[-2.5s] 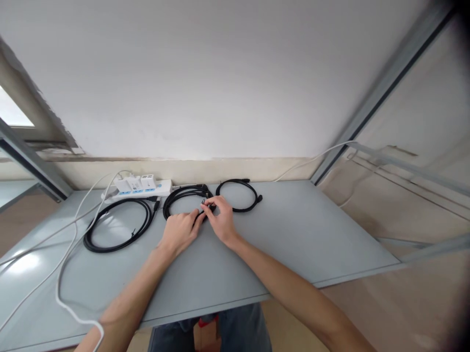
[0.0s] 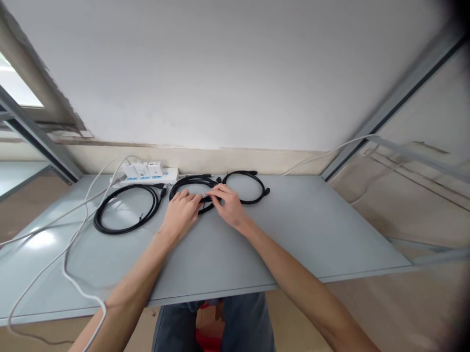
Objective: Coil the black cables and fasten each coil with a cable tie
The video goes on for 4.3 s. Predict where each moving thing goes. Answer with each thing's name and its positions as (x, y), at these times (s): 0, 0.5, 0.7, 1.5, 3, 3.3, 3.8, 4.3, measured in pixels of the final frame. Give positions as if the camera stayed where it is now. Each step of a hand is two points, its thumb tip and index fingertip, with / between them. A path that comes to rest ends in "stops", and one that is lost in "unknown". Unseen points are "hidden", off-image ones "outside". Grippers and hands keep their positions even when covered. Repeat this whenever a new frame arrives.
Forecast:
coiled black cable: (195, 197) (196, 197) (203, 195) (206, 195) (202, 201) stops
left hand: (201, 203)/(201, 205) (201, 201)/(201, 204) (206, 205)/(203, 205) (211, 209)/(205, 212) (212, 207)/(211, 213) (212, 207)/(213, 212) (210, 207)/(218, 203) (209, 206)/(217, 202)
right hand: (212, 195)/(201, 196) (214, 190)/(204, 191) (225, 183)/(214, 184) (222, 189)/(220, 186) (214, 193)/(215, 199) stops

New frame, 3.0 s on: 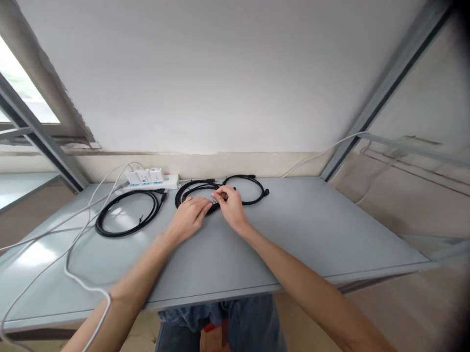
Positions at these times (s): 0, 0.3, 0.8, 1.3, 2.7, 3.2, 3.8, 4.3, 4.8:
left hand: (210, 205)/(210, 213) (210, 206)/(212, 212) (209, 206)/(217, 203) (208, 206)/(216, 202) (212, 206)/(210, 212) (213, 207)/(211, 213) (209, 206)/(210, 212) (209, 207)/(211, 209) (210, 207)/(211, 208)

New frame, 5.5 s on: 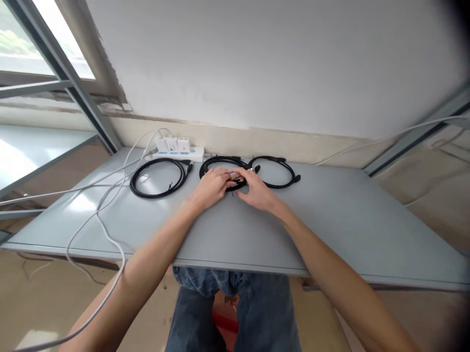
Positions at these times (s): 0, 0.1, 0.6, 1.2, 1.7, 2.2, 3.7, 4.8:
right hand: (238, 189)/(227, 173) (239, 189)/(227, 173) (232, 182)/(234, 175) (234, 179)/(234, 174) (235, 176)/(238, 178) (236, 176)/(236, 184) unknown

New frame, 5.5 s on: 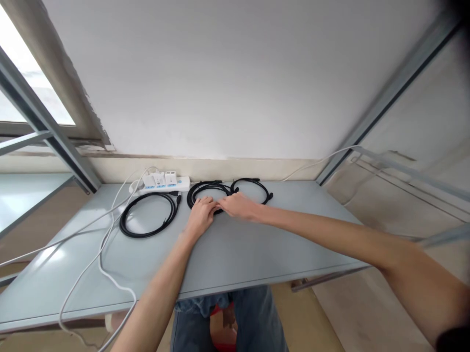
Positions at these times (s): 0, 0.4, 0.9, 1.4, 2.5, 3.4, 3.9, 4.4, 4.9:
left hand: (217, 206)/(217, 212) (215, 205)/(219, 208) (219, 209)/(219, 214) (221, 207)/(220, 211) (222, 208)/(220, 215) (221, 208)/(219, 214) (216, 209)/(218, 214) (210, 212)/(215, 215) (214, 209)/(216, 215)
right hand: (222, 205)/(223, 207) (222, 201)/(222, 207) (218, 202)/(220, 217) (228, 205)/(216, 203) (225, 206)/(225, 210) (231, 208)/(227, 210) (223, 204)/(224, 215) (221, 206)/(217, 211) (228, 212)/(224, 217)

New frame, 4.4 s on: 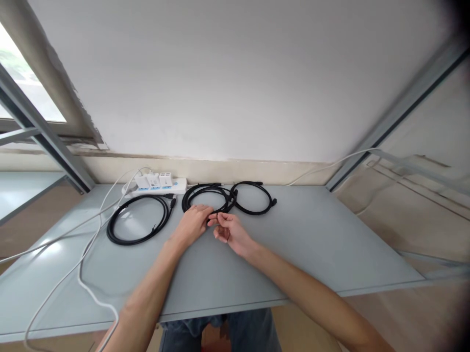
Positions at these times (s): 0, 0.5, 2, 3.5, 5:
left hand: (204, 218)/(210, 222) (209, 216)/(211, 222) (213, 215)/(211, 222) (213, 218)/(214, 224) (198, 209)/(203, 214)
right hand: (215, 213)/(211, 219) (224, 220)/(219, 224) (230, 211)/(221, 214) (219, 219)/(225, 223) (216, 221)/(216, 227)

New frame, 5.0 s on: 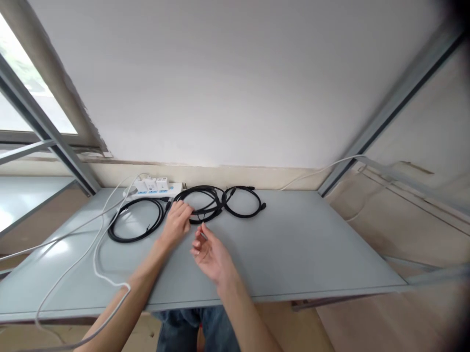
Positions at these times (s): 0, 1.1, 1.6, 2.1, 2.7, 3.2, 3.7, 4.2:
coiled black cable: (198, 204) (237, 217) (290, 221) (287, 216) (284, 210) stops
left hand: (188, 212)/(192, 217) (223, 244)/(227, 242) (206, 260)/(214, 244) (178, 250)/(188, 228) (161, 223)/(161, 204) (146, 218)/(131, 205) (148, 221)/(140, 202) (163, 224)/(162, 203)
right hand: (202, 223)/(202, 228) (256, 208)/(255, 219) (305, 212)/(301, 217) unknown

